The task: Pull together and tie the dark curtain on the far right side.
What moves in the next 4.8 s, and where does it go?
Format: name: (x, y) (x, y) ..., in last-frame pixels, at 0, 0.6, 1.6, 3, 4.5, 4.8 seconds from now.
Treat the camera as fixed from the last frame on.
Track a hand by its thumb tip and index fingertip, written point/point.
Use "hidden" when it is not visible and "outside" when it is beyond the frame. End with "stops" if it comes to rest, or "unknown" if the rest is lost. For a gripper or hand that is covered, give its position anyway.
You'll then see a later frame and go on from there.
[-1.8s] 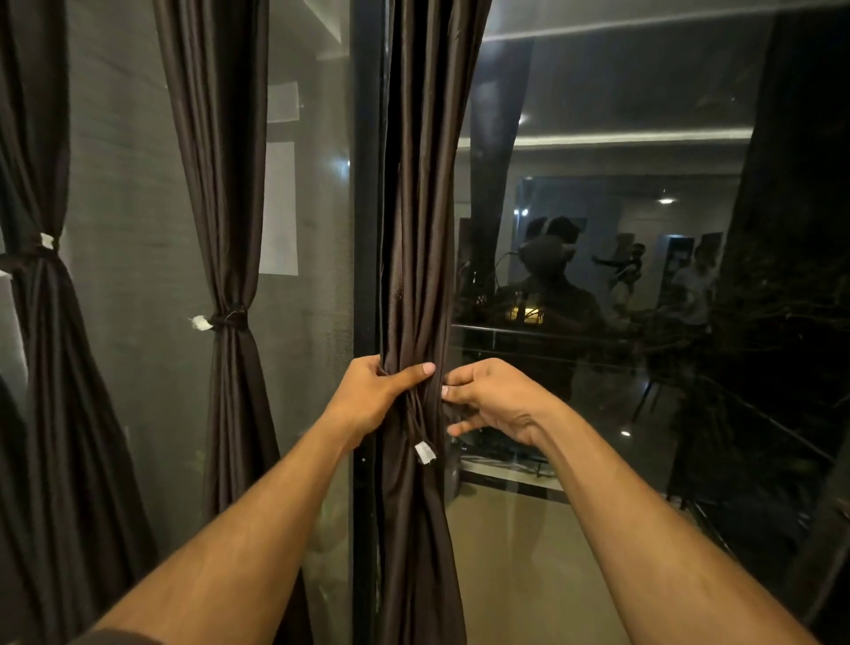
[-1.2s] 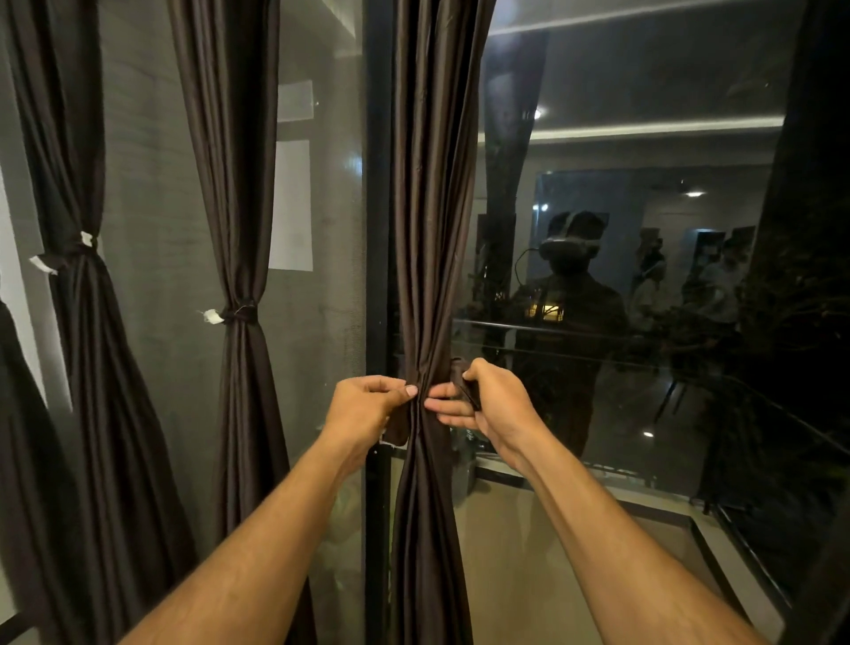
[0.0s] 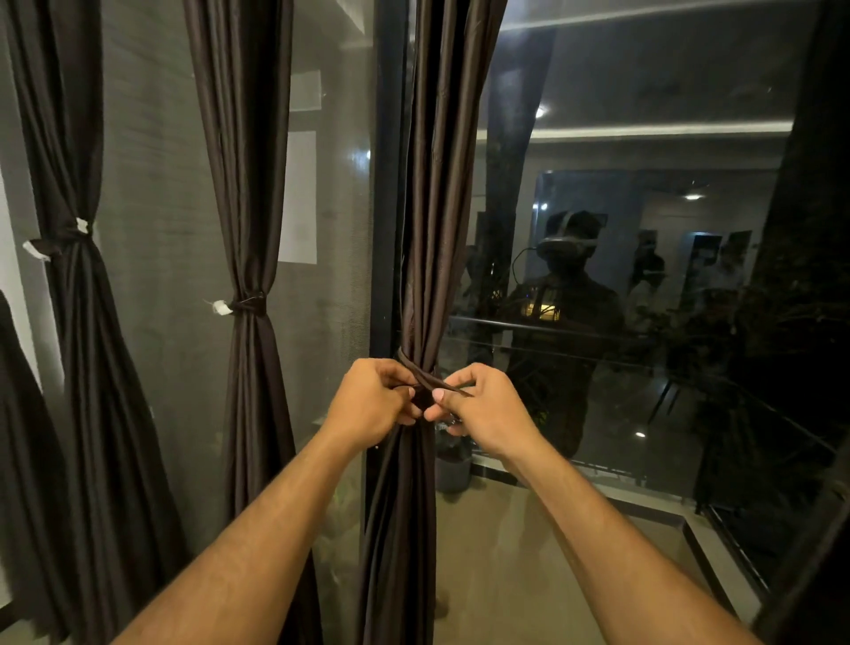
dark brown curtain: (422, 348) (425, 352) (410, 355) (428, 366) (484, 370) hidden
left hand: (403, 389)/(413, 390) (415, 362)/(415, 389) (401, 389)/(408, 390) (411, 423)/(423, 405) outside outside
right hand: (436, 389)/(442, 389) (419, 400)/(414, 409) (422, 388)/(423, 373) (432, 405)/(432, 406) outside outside

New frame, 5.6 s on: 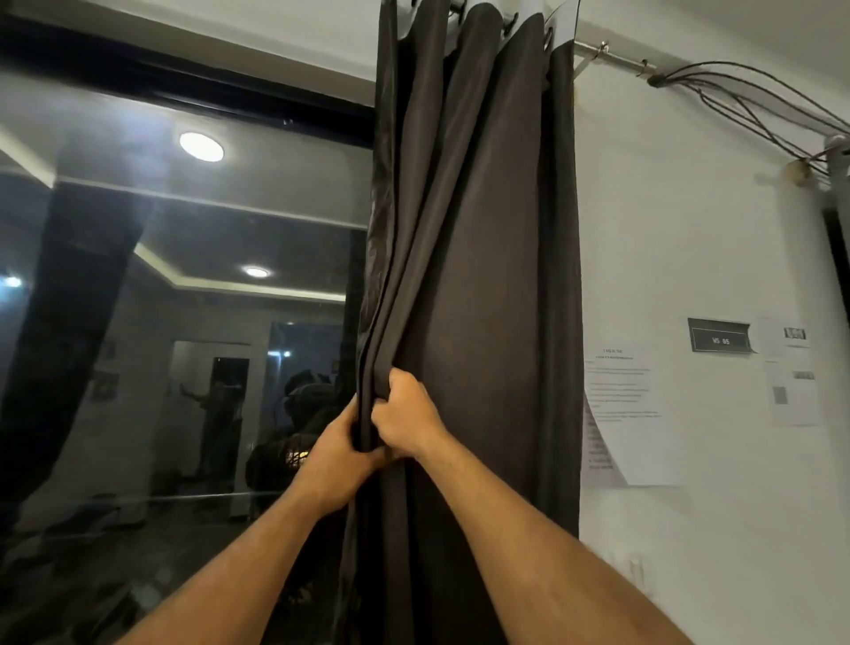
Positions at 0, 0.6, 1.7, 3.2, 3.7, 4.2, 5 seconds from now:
dark brown curtain: (458, 399) (434, 424) (342, 422) (303, 562) (328, 562) (337, 573) (323, 569)
left hand: (395, 453)/(388, 392) (370, 447)/(380, 407) (305, 450)/(307, 380) (204, 631)/(189, 623) (181, 634)/(209, 633) (229, 627)/(248, 614) (254, 628)/(268, 619)
right hand: (373, 403)/(367, 389) (426, 398)/(459, 327) (346, 372)/(378, 291) (264, 629)/(309, 554) (192, 644)/(225, 619) outside/(308, 623) outside/(306, 616)

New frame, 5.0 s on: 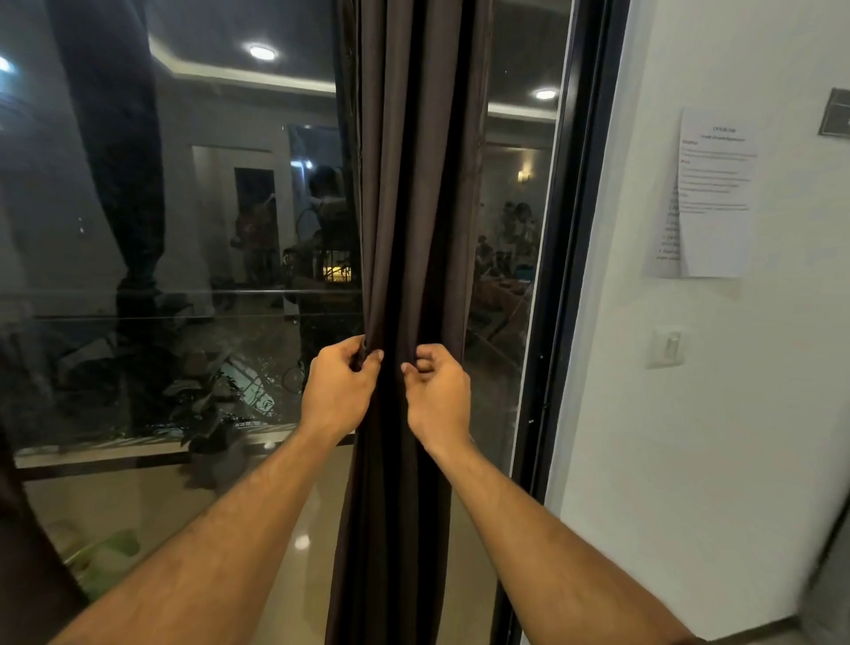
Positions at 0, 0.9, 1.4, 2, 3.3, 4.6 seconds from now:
dark brown curtain: (409, 326) (423, 321) (409, 332) (398, 346) (365, 328) (386, 365)
left hand: (378, 348)/(386, 344) (368, 339)/(381, 318) (419, 361)/(410, 322) (390, 370)/(394, 371) (375, 339)/(372, 335) (372, 371)/(377, 378)
right hand: (405, 363)/(415, 345) (440, 301)/(511, 288) (398, 296)/(396, 295) (394, 337)/(397, 327) (400, 317)/(385, 323) (379, 379)/(388, 380)

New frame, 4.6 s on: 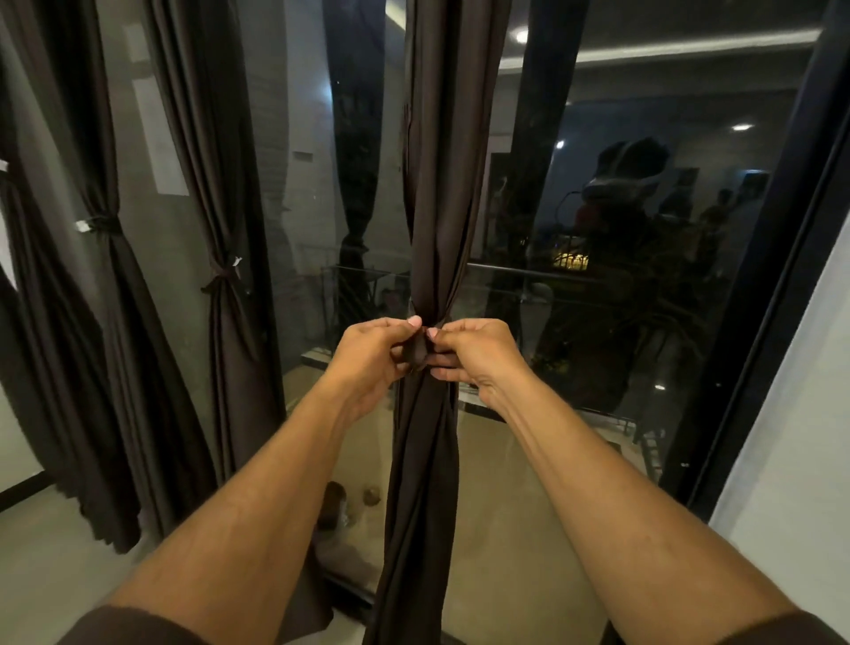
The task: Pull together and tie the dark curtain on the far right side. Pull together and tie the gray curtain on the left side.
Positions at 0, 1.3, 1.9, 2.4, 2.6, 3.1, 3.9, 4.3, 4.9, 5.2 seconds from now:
dark brown curtain: (429, 319) (431, 328) (416, 331) (427, 340) (431, 341) (448, 354) outside hidden hidden hidden
left hand: (418, 322)/(426, 331) (427, 324)/(422, 350) (406, 347)/(412, 340) (418, 353)/(416, 347) (413, 360)/(409, 355) (414, 365)/(415, 372) outside unknown
right hand: (427, 332)/(433, 335) (432, 356)/(423, 361) (425, 341)/(428, 334) (433, 342)/(438, 354) (452, 333)/(450, 346) (473, 344)/(478, 363) outside unknown

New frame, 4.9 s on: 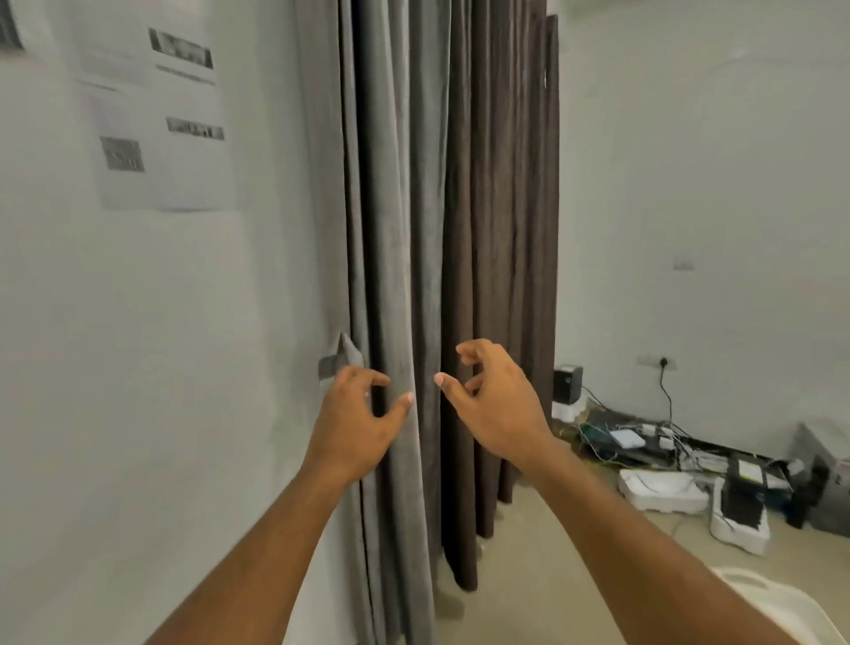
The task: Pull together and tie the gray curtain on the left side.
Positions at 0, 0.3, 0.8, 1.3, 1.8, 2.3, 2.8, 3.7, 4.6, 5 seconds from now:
gray curtain: (392, 319) (392, 319) (392, 319) (433, 151) (469, 142) (455, 135) (440, 125) (427, 110) (444, 165) (423, 236)
left hand: (413, 393)/(394, 382) (383, 267)/(356, 245) (390, 211)/(354, 172) (352, 147)/(338, 125) (366, 120)/(354, 88) (357, 100)/(348, 74) (375, 115)/(358, 80) (361, 90)/(357, 36) (397, 163)/(406, 166) (374, 260)/(377, 257)
right hand: (436, 373)/(456, 344) (405, 257)/(422, 232) (405, 176)/(421, 146) (410, 128)/(433, 96) (394, 121)/(408, 101) (379, 88)/(362, 80) (362, 57)/(344, 47) outside (395, 130)/(390, 118) (391, 234)/(395, 202)

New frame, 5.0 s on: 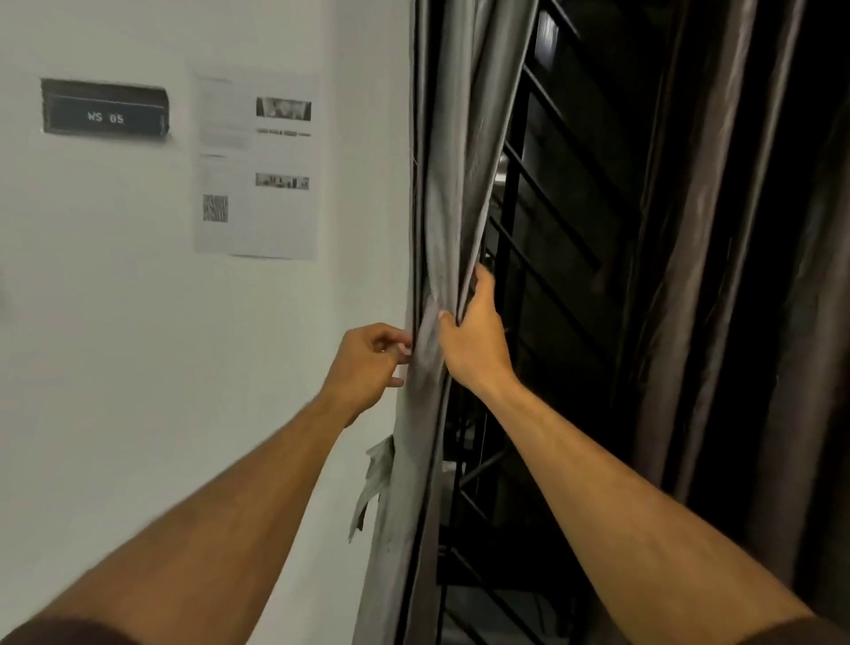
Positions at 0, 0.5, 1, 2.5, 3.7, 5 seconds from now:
gray curtain: (432, 326) (430, 327) (414, 346) (424, 385) (437, 380) (452, 377)
left hand: (399, 347)/(411, 342) (399, 351)/(377, 355) (369, 376)/(374, 367) (414, 405)/(414, 399) (418, 381)/(429, 407) (445, 379)/(456, 393)
right hand: (445, 312)/(479, 259) (432, 350)/(437, 343) (411, 356)/(418, 379) (416, 377)/(397, 408) (454, 388)/(433, 381) (449, 382)/(433, 389)

